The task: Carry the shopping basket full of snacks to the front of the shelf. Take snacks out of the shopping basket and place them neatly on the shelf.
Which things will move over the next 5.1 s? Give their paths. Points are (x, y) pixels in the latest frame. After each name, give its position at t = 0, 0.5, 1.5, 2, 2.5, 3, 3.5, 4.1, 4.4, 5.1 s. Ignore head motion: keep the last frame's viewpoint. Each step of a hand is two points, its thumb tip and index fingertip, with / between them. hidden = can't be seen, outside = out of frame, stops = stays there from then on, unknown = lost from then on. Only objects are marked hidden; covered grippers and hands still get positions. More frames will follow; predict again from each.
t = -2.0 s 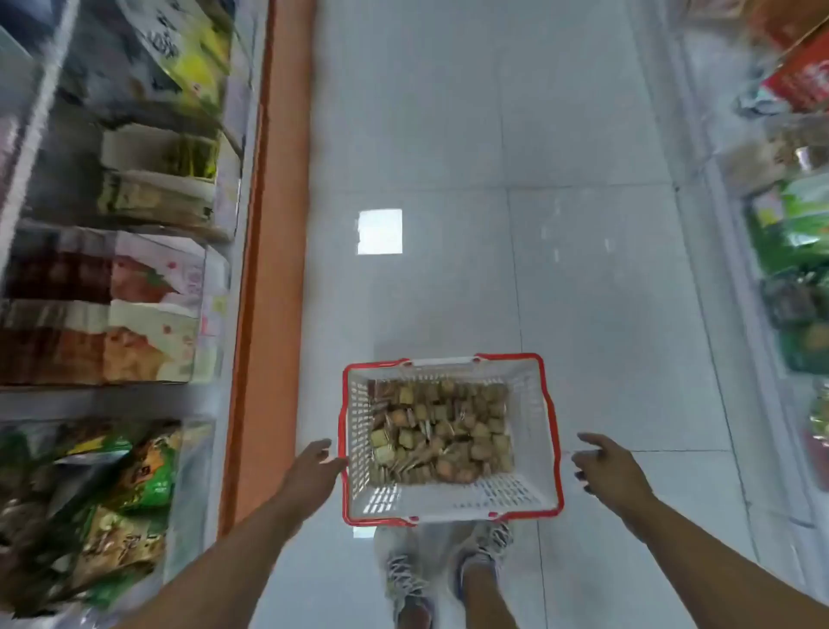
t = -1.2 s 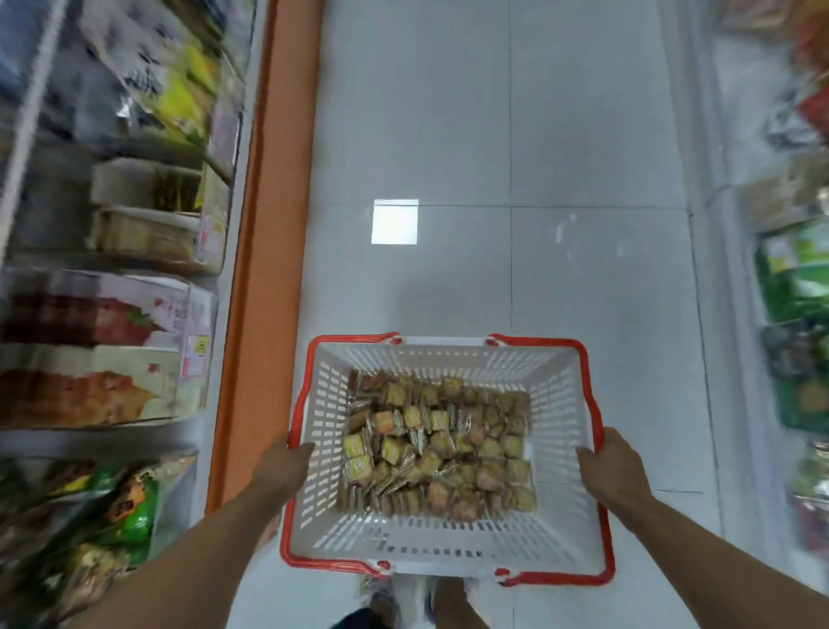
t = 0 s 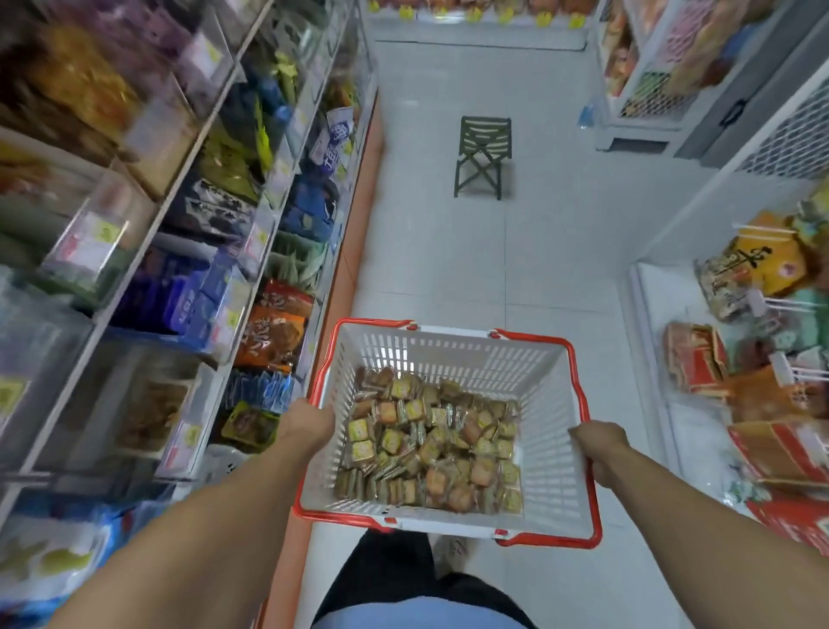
white shopping basket with red handles: (448, 432) (455, 241) (461, 47) (449, 10) (418, 10) (417, 56) (419, 114) (412, 130) (418, 121) (408, 116)
left hand: (327, 412)/(305, 415) (356, 239)/(348, 250) (387, 64)/(381, 80) (394, 48)/(392, 62) (379, 51)/(379, 64) (405, 97)/(405, 106) (412, 152)/(412, 160) (402, 167)/(402, 176) (401, 147)/(389, 152) (420, 170)/(403, 175)
right hand: (570, 435)/(569, 435) (550, 236)/(552, 243) (525, 39)/(526, 38) outside outside (421, 33)/(422, 39) (421, 92)/(424, 96) (408, 114)/(408, 115) (402, 108)/(392, 107) (418, 165)/(405, 167)

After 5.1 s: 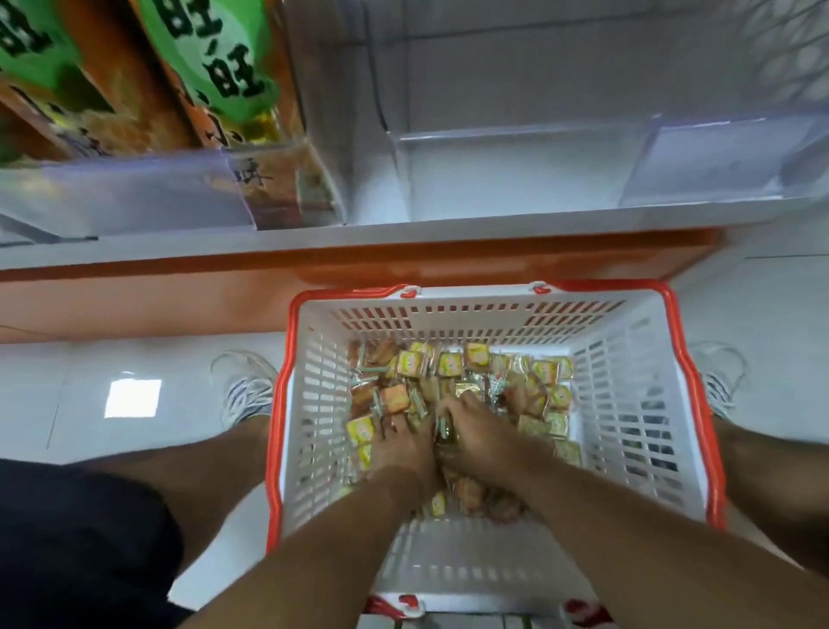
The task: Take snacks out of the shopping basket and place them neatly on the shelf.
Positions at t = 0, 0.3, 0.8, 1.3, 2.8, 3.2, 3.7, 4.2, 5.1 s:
bunch of small wrapped biscuits: hidden hidden (511, 422) (615, 7) (670, 45) outside (601, 99) (579, 77) outside
bunch of small wrapped biscuits: hidden hidden (402, 404) (436, 82) (475, 28) (483, 95) (413, 95) (408, 93) (502, 59)
left hand: (441, 469)/(427, 408) (419, 460)/(418, 423) (421, 415)/(423, 396) (517, 231)/(631, 37) (533, 26)/(535, 27) (523, 89)/(526, 90) (550, 57)/(503, 36) (581, 26)/(516, 8) outside
right hand: (445, 463)/(439, 416) (461, 457)/(429, 410) (495, 441)/(487, 393) outside outside/(594, 15) outside (649, 55)/(542, 67) outside/(567, 13) outside

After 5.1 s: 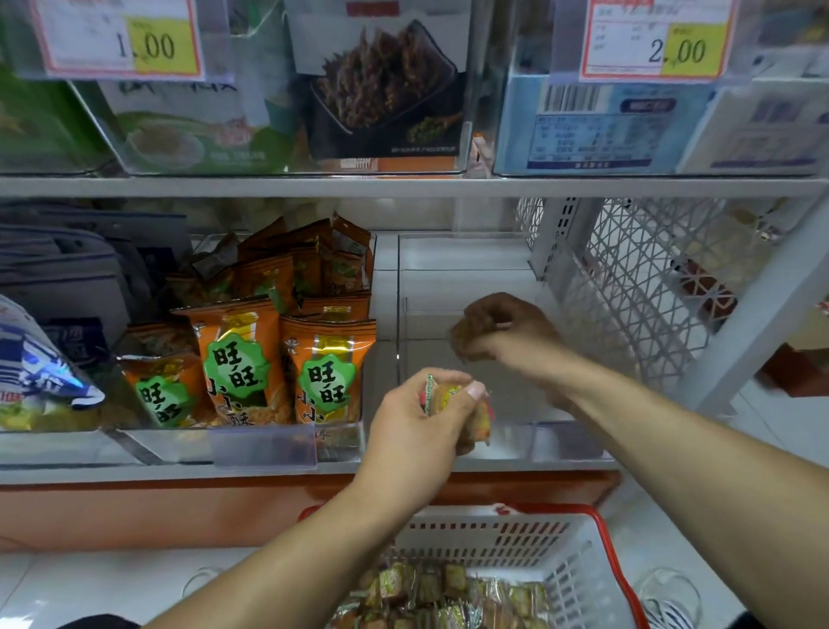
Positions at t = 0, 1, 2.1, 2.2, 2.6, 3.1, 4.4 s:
bunch of small wrapped biscuits: (466, 337) (420, 312) stops
bunch of small wrapped biscuits: (459, 407) (452, 408) (443, 412) (451, 427) (468, 437) (467, 447) (492, 520)
left hand: (475, 382)/(477, 385) (472, 377)/(473, 376) (459, 371)/(470, 389) (462, 379)/(469, 401) (469, 387)/(491, 415) (443, 385)/(506, 429) (493, 449)/(503, 507)
right hand: (461, 349)/(465, 320) (411, 312)/(424, 280) (455, 376)/(444, 370) (482, 406)/(471, 404) (493, 462)/(494, 413) (489, 468)/(481, 442) (509, 540)/(460, 432)

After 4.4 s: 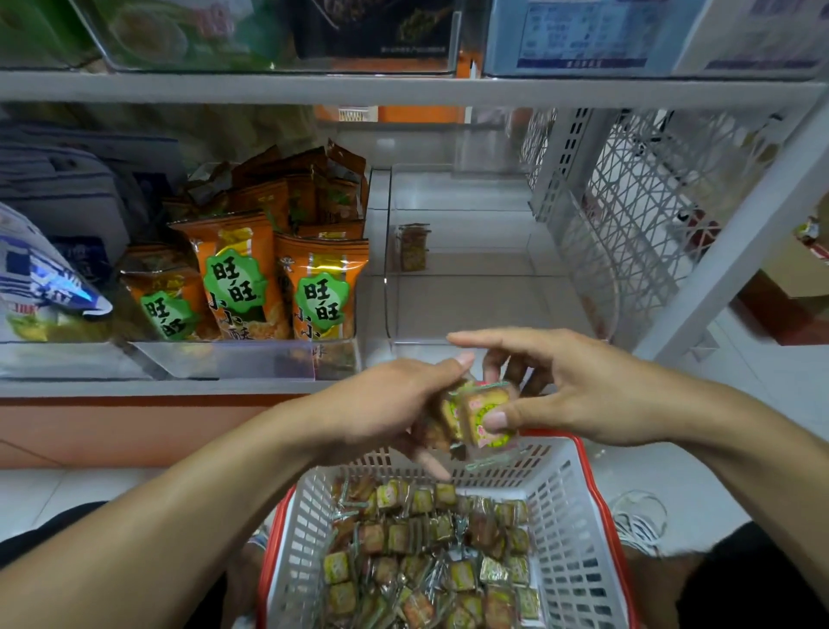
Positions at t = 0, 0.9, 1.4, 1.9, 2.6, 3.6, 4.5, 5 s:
bunch of small wrapped biscuits: (471, 418) (476, 364) (475, 339) (479, 291) (429, 267) stops
left hand: (475, 354)/(483, 409) (451, 351)/(454, 308) (448, 337)/(456, 306) (443, 320)/(443, 264) (453, 348)/(428, 276) (395, 518)/(403, 496) (394, 554)/(424, 536) (418, 568)/(414, 539)
right hand: (484, 430)/(445, 340) (503, 399)/(485, 351) (503, 361)/(490, 322) (468, 317)/(473, 273) (428, 258)/(442, 233) (446, 501)/(434, 498) outside/(442, 601) outside/(430, 602)

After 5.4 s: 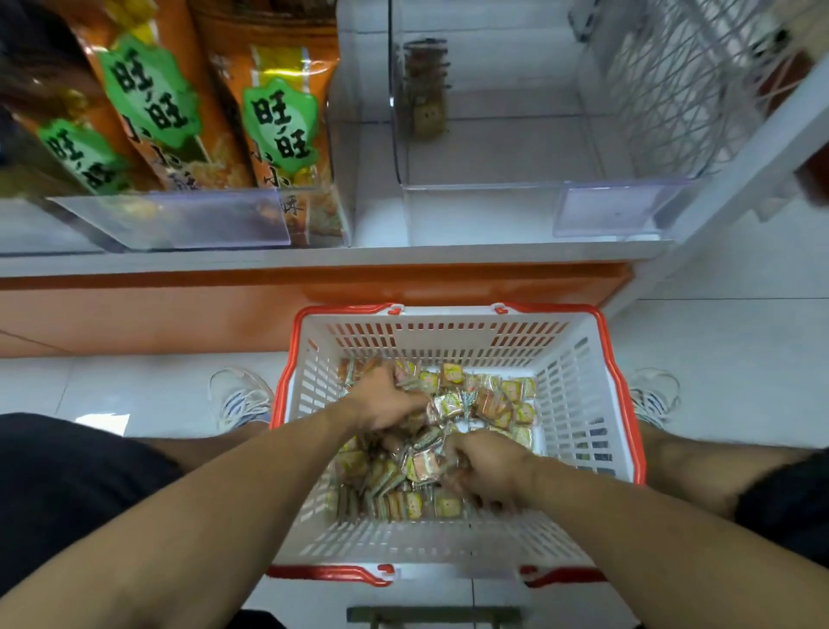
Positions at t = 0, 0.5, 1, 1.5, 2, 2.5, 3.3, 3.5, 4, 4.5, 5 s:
bunch of small wrapped biscuits: (456, 464) (491, 270) (508, 181) (471, 193) (571, 174) (537, 155) (505, 156) (494, 177) (470, 158) (470, 101) (433, 145)
bunch of small wrapped biscuits: (404, 421) (391, 307) (419, 230) (391, 207) (409, 162) (432, 214) (400, 181) (398, 180) (378, 155) (389, 162) (410, 191)
left hand: (429, 402)/(404, 384) (412, 292)/(422, 282) (464, 233)/(473, 204) (434, 185)/(453, 159) (424, 184)/(444, 156) (464, 218)/(470, 183) (416, 153)/(420, 134) (416, 155)/(406, 122) (439, 200)/(415, 84) (452, 187)/(380, 67) (475, 223)/(401, 101)
right hand: (446, 481)/(458, 469) (481, 293)/(463, 256) (474, 183)/(472, 160) (481, 227)/(420, 141) (554, 137)/(547, 80) (492, 174)/(493, 102) (513, 179)/(499, 115) (506, 193)/(461, 159) (493, 150)/(417, 176) (455, 114)/(475, 65) (430, 126)/(459, 80)

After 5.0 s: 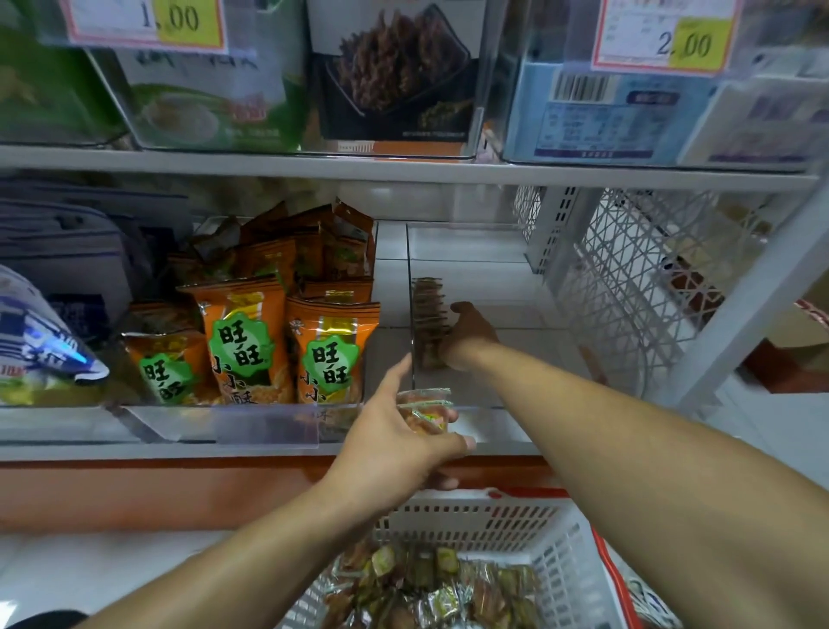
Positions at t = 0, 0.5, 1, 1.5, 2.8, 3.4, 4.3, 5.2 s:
bunch of small wrapped biscuits: (425, 412) (410, 422) (448, 417) (453, 422) (449, 373) (431, 375) stops
left hand: (478, 445)/(418, 344) (463, 421)/(407, 363) (428, 410)/(429, 371) (451, 426)/(432, 374) (461, 408)/(418, 334) (453, 413)/(421, 344) (409, 509)/(413, 495) outside
right hand: (431, 338)/(452, 304) (439, 301)/(443, 280) (467, 437)/(465, 388) (500, 448)/(482, 389) (438, 385)/(449, 367) (427, 376)/(456, 324) (449, 492)/(442, 490) outside

